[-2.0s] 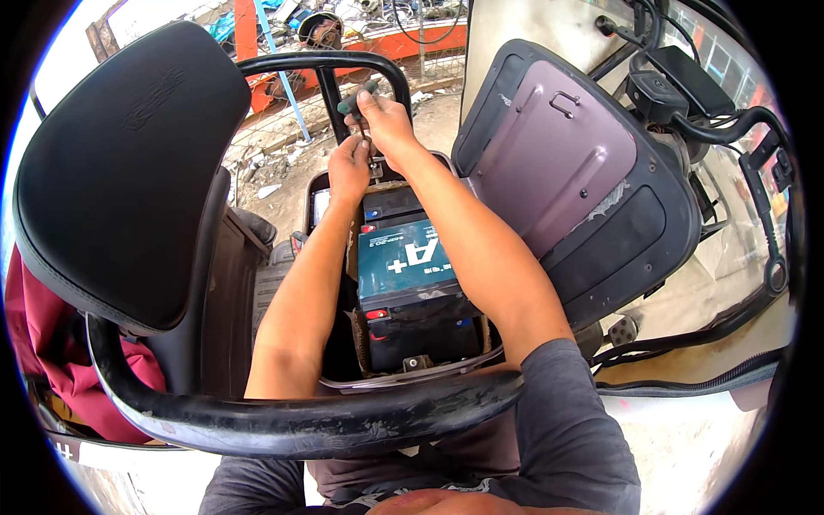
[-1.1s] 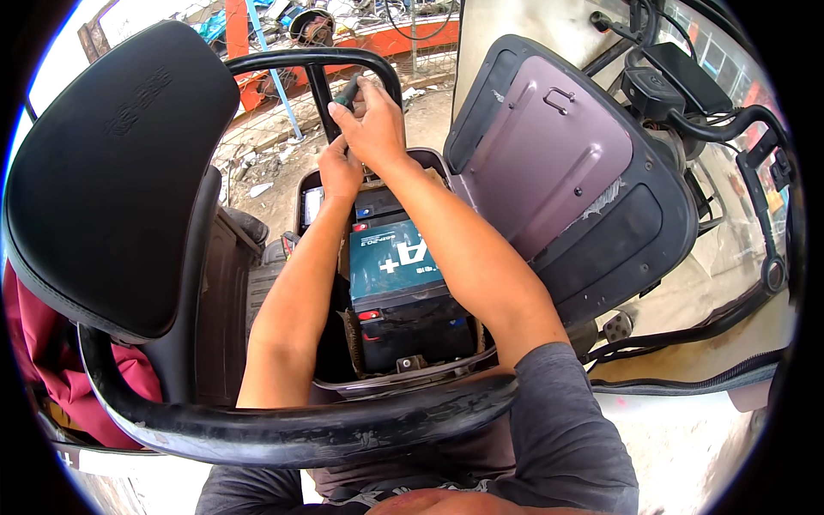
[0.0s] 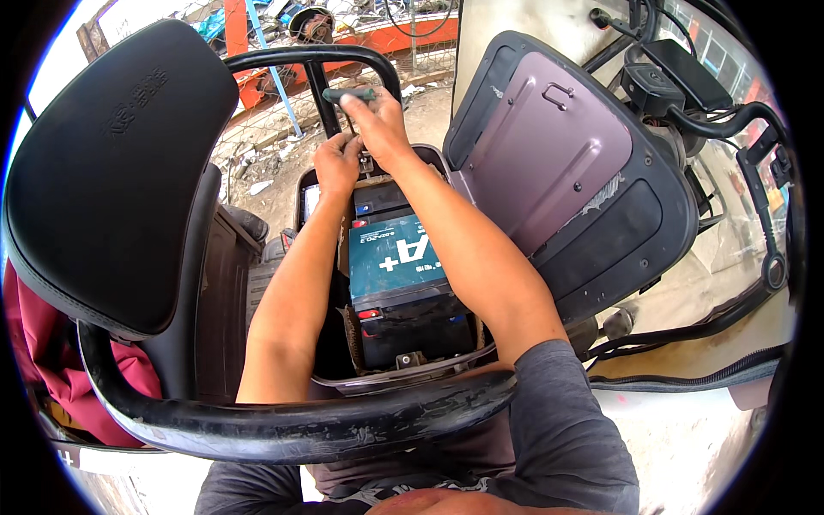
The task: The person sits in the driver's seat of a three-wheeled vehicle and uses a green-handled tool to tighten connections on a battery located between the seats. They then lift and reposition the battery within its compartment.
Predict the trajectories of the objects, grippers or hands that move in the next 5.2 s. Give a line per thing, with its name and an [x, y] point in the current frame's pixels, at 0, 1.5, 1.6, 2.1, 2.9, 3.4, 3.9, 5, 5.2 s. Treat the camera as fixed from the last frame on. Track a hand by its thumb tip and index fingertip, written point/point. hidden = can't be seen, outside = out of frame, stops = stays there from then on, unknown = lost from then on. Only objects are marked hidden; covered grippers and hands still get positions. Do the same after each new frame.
green T-handle wrench: [349, 104] [335, 112] [333, 116] [356, 106] [334, 109] [341, 112] [351, 107] [356, 113] [336, 108]
right hand: [345, 100]/[348, 96] [310, 134]/[351, 82] [308, 138]/[345, 79] [366, 86]/[355, 96] [348, 94]/[342, 91] [354, 96]/[349, 90] [360, 87]/[343, 105] [362, 94]/[350, 93] [344, 111]/[348, 90]

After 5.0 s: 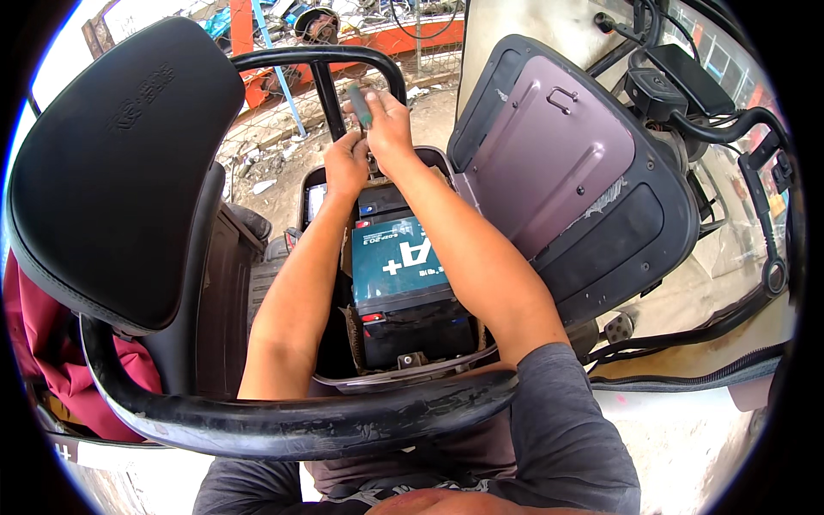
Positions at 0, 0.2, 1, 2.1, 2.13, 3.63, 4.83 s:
green T-handle wrench: [360, 113] [341, 108] [343, 104] [358, 105] [359, 105] [346, 104] [376, 105]
right hand: [367, 95]/[355, 94] [349, 111]/[353, 91] [357, 100]/[359, 90] [352, 95]/[343, 98] [356, 93]/[344, 98] [353, 92]/[348, 93] [391, 79]/[366, 94]

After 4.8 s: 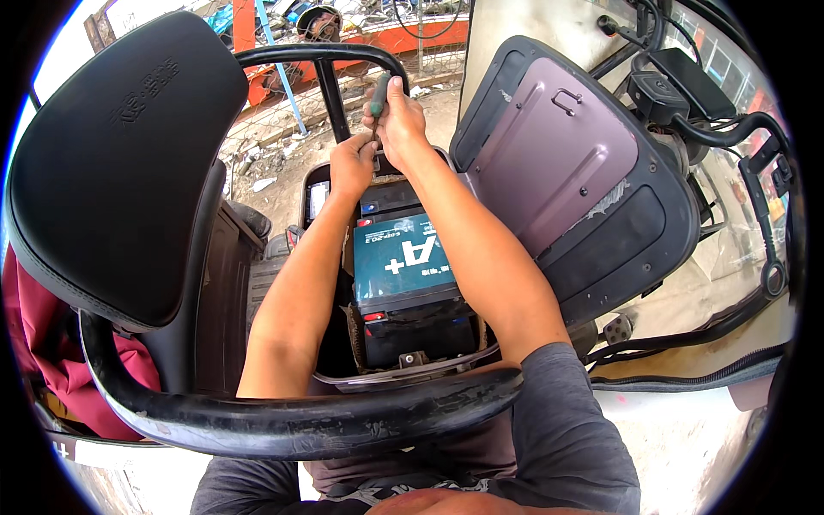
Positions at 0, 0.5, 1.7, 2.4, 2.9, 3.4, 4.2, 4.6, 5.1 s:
green T-handle wrench: [379, 104] [348, 106] [350, 103] [356, 97] [366, 96] [364, 92] [347, 107] [359, 103] [356, 98]
left hand: [373, 143]/[373, 140] [364, 140]/[361, 142] [369, 143]/[364, 137] [366, 136]/[366, 132] [365, 141]/[367, 139] [365, 140]/[369, 136] [364, 142]/[357, 144] [368, 140]/[367, 138] [364, 142]/[364, 142]
right hand: [394, 78]/[369, 93] [351, 94]/[348, 93] [336, 115]/[363, 76] [353, 93]/[361, 84] [350, 92]/[379, 83] [362, 92]/[361, 86] [327, 127]/[368, 92] [363, 92]/[359, 100] [350, 109]/[350, 104]

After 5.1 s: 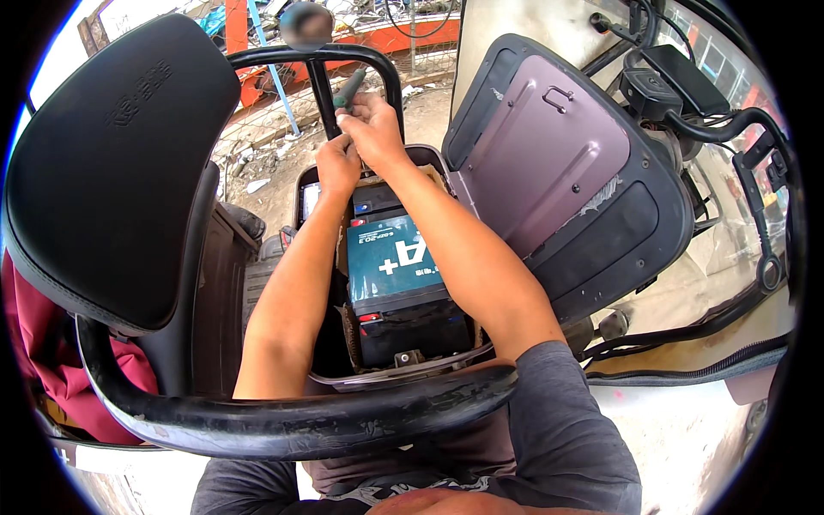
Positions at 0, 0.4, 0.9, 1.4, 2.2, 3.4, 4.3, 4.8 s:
green T-handle wrench: [349, 98] [346, 100] [405, 57] [550, 181] [560, 344] hidden hidden hidden
left hand: [357, 141]/[357, 142] [364, 147]/[358, 142] [351, 145]/[345, 124] [363, 144]/[357, 128] [381, 185]/[374, 169] [393, 205]/[388, 199] [384, 208]/[379, 205] [379, 197]/[373, 194]
right hand: [343, 109]/[343, 104] [341, 115]/[348, 111] [390, 72]/[392, 77] [531, 186]/[517, 211] [553, 335]/[552, 341] [501, 340]/[507, 328] [570, 349]/[564, 367] [463, 306]/[460, 271]

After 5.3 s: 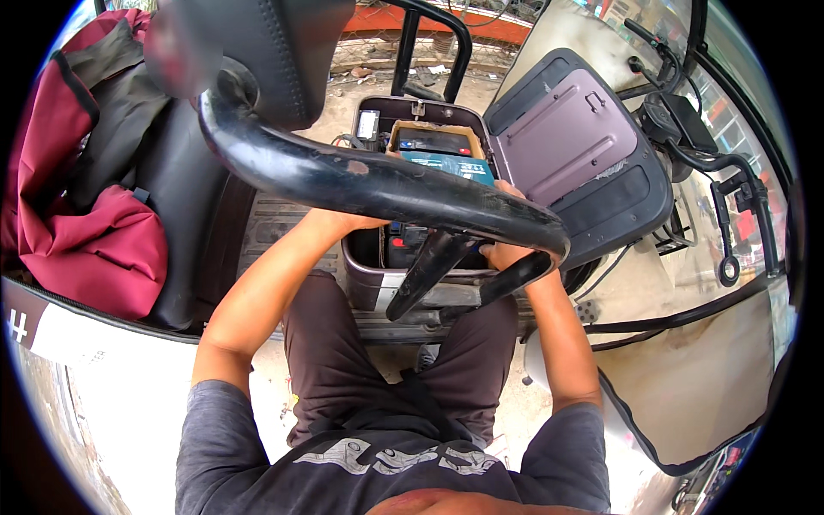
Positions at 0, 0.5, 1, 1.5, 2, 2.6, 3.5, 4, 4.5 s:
teal A+ battery: [442, 173] [462, 170] [452, 173] [442, 176] [433, 179] [430, 171] [443, 159] [444, 154] [430, 155]
left hand: [403, 197]/[410, 176] [406, 251]/[438, 194] [434, 226]/[448, 186] [430, 185]/[433, 158] [431, 159]/[429, 128] [443, 167]/[420, 125] [432, 165]/[418, 122] [437, 166]/[424, 122] [426, 167]/[422, 133]
right hand: [487, 233]/[490, 189] [484, 254]/[471, 196] [482, 221]/[477, 187] [480, 197]/[481, 163] [480, 170]/[499, 124] [476, 145]/[484, 130] [472, 128]/[479, 125] [478, 131]/[494, 115] [436, 168]/[455, 115]

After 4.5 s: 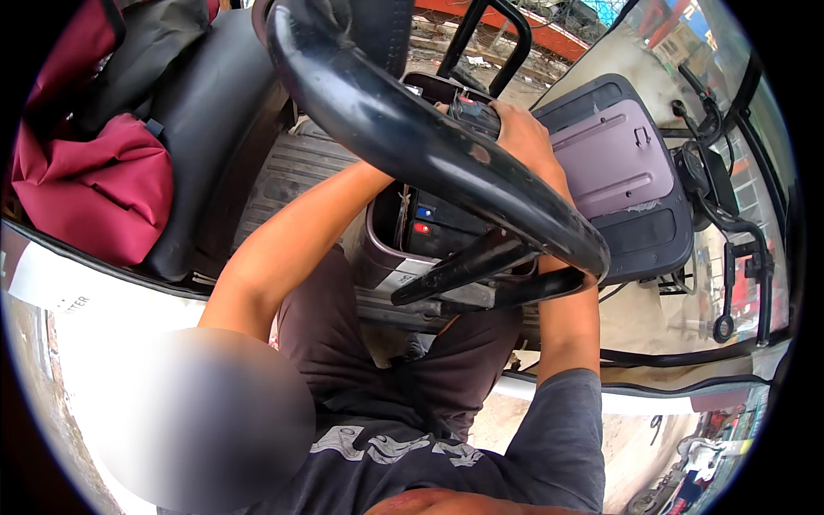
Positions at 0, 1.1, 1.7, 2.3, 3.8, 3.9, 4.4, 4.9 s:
teal A+ battery: [463, 144] [465, 150] [465, 142] [469, 144] [479, 171] [478, 171] [476, 175] [474, 182]
left hand: [456, 155]/[458, 119] [432, 170]/[429, 138] [440, 177]/[437, 148] [451, 180]/[445, 153] [449, 210]/[426, 191] [452, 211]/[429, 190] [446, 195]/[430, 185] [426, 179]/[423, 175]
right hand: [468, 158]/[497, 110] [474, 159]/[498, 121] [480, 159]/[506, 120] [480, 160]/[502, 122] [485, 155]/[506, 116] [487, 156]/[508, 115] [488, 148]/[513, 112] [480, 151]/[512, 127]

